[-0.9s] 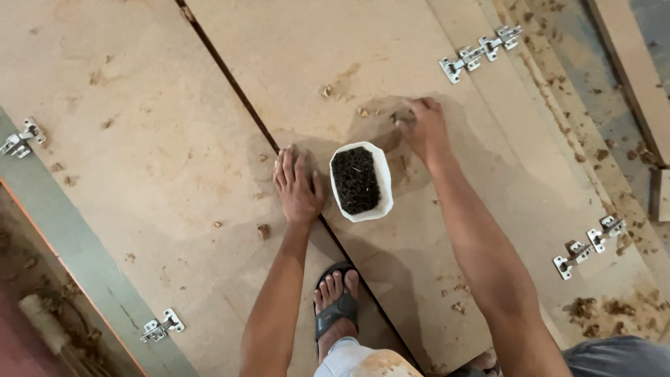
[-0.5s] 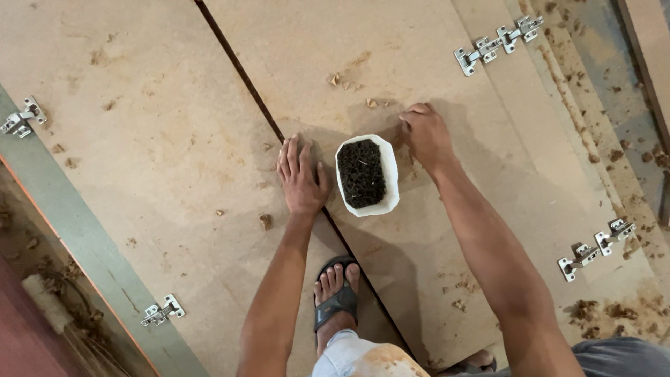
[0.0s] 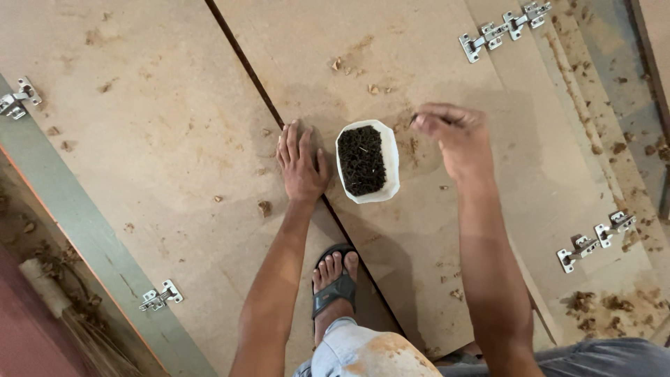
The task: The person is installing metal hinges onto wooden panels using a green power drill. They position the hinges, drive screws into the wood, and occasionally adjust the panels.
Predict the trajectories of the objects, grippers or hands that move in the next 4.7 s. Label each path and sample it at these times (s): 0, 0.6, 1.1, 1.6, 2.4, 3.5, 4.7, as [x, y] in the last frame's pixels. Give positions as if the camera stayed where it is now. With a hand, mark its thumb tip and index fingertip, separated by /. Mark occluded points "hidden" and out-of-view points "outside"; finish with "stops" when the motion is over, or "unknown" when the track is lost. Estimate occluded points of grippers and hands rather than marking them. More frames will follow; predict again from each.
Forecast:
white plastic tub of screws: [367, 161] [357, 161] [496, 151] outside hidden outside outside
left hand: [320, 151]/[308, 127] [320, 150]/[310, 126] [344, 103]/[338, 98] [556, 184]/[562, 154] [557, 182]/[565, 151] outside [658, 134]/outside
right hand: [422, 120]/[421, 110] [378, 172]/[388, 176] [521, 180]/[507, 172] outside/[665, 160] [589, 218]/[594, 210] [647, 194]/[627, 166] outside/[640, 141]

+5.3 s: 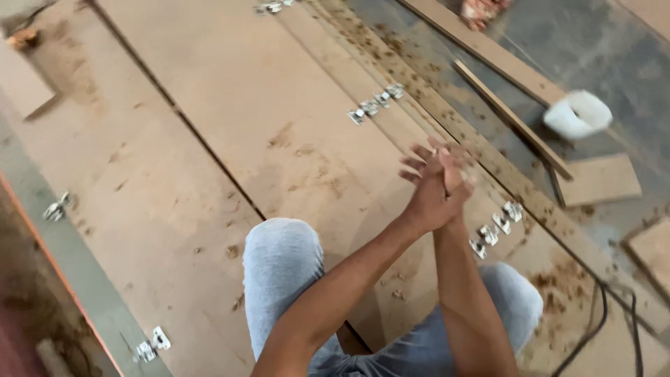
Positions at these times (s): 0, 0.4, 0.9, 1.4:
black drill power cord: [605, 302] [605, 302] [579, 336] [600, 342]
left hand: [440, 155]/[425, 139] [430, 182]/[421, 161] [425, 226]/[425, 223] [384, 238]/[383, 233]
right hand: [445, 154]/[428, 141] [448, 166]/[462, 151] [588, 347]/[597, 345] [606, 340]/[629, 350]

